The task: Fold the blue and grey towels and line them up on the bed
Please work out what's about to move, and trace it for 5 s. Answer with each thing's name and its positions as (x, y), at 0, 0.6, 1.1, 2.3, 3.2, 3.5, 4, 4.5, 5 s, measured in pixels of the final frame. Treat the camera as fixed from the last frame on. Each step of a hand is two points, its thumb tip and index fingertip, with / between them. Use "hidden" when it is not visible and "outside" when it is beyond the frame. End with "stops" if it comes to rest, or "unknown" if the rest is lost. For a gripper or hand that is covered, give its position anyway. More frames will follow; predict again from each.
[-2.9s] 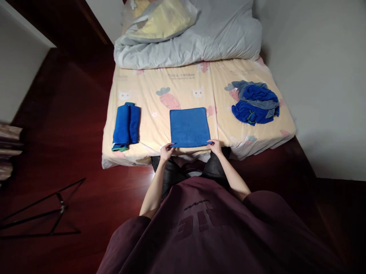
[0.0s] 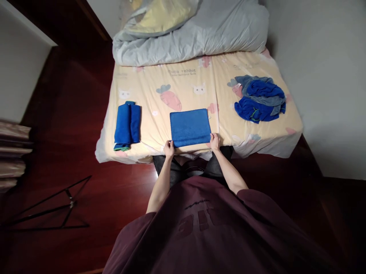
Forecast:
left hand: (172, 141)/(173, 142) (172, 142)/(172, 143) (177, 146)/(177, 140) (173, 146)/(176, 139) (172, 143)/(174, 139) (173, 141)/(174, 140) (172, 139)/(173, 144) (172, 139)/(172, 145) (175, 140)/(172, 145)

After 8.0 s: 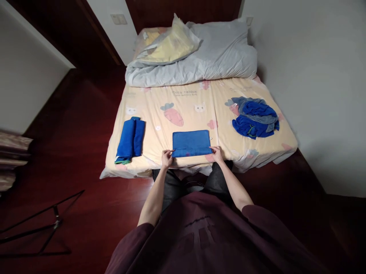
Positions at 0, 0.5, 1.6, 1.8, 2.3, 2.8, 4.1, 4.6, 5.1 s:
left hand: (172, 155)/(174, 151) (174, 155)/(174, 151) (174, 152)/(173, 157) (174, 152)/(174, 156) (174, 154)/(173, 157) (175, 155)/(173, 158) (178, 159)/(176, 152) (176, 157)/(175, 152) (174, 154)/(173, 152)
right hand: (212, 153)/(209, 148) (211, 152)/(209, 149) (210, 147)/(213, 152) (209, 147)/(213, 152) (209, 147)/(213, 152) (209, 148)/(213, 153) (210, 149)/(208, 147) (210, 153)/(207, 146) (209, 149)/(211, 151)

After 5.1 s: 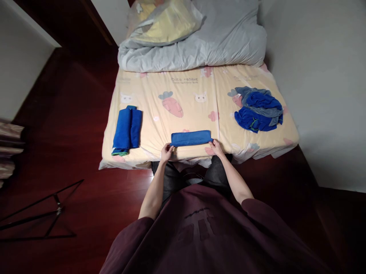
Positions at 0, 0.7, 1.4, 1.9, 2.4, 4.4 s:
left hand: (173, 146)/(172, 144) (171, 144)/(171, 147) (172, 143)/(172, 147) (173, 144)/(172, 147) (189, 152)/(189, 143) unknown
right hand: (209, 142)/(211, 144) (206, 143)/(213, 147) (206, 140)/(210, 147) (206, 139)/(210, 146) (194, 148)/(194, 139) (195, 146)/(192, 141)

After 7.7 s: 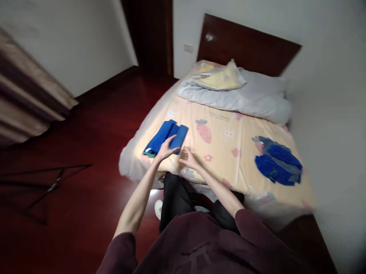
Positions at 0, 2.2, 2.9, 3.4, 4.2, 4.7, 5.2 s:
long bright blue towel: hidden (295, 159) (237, 174) (239, 175) (238, 174) (234, 179) (241, 180)
left hand: (179, 147)/(176, 137) (190, 190)/(189, 190) (214, 207)/(217, 198) (215, 196)/(211, 196) (218, 197)/(218, 188) (202, 185)/(201, 185) (220, 206)/(227, 205)
right hand: (178, 160)/(184, 147) (273, 157)/(273, 155) (214, 205)/(212, 202) (211, 195)/(213, 195) (219, 196)/(215, 195) (221, 197)/(219, 197) (221, 200)/(223, 207)

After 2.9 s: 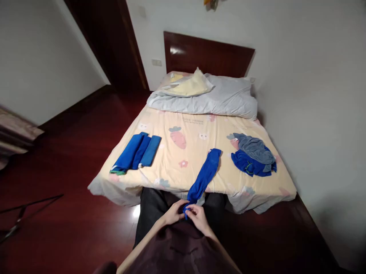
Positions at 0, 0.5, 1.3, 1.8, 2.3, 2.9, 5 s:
long bright blue towel: (205, 176) (176, 185) (166, 187) (172, 189) (172, 191) (168, 196) (97, 221)
left hand: (186, 216)/(190, 205) (178, 204)/(177, 206) (179, 205)/(181, 195) (158, 196)/(158, 197) (179, 215)/(186, 212) (142, 217)/(138, 227) unknown
right hand: (185, 214)/(184, 211) (176, 204)/(180, 203) (181, 203)/(178, 204) (186, 204)/(186, 204) (181, 208)/(183, 215) (191, 201)/(186, 200) (213, 195)/(211, 195)

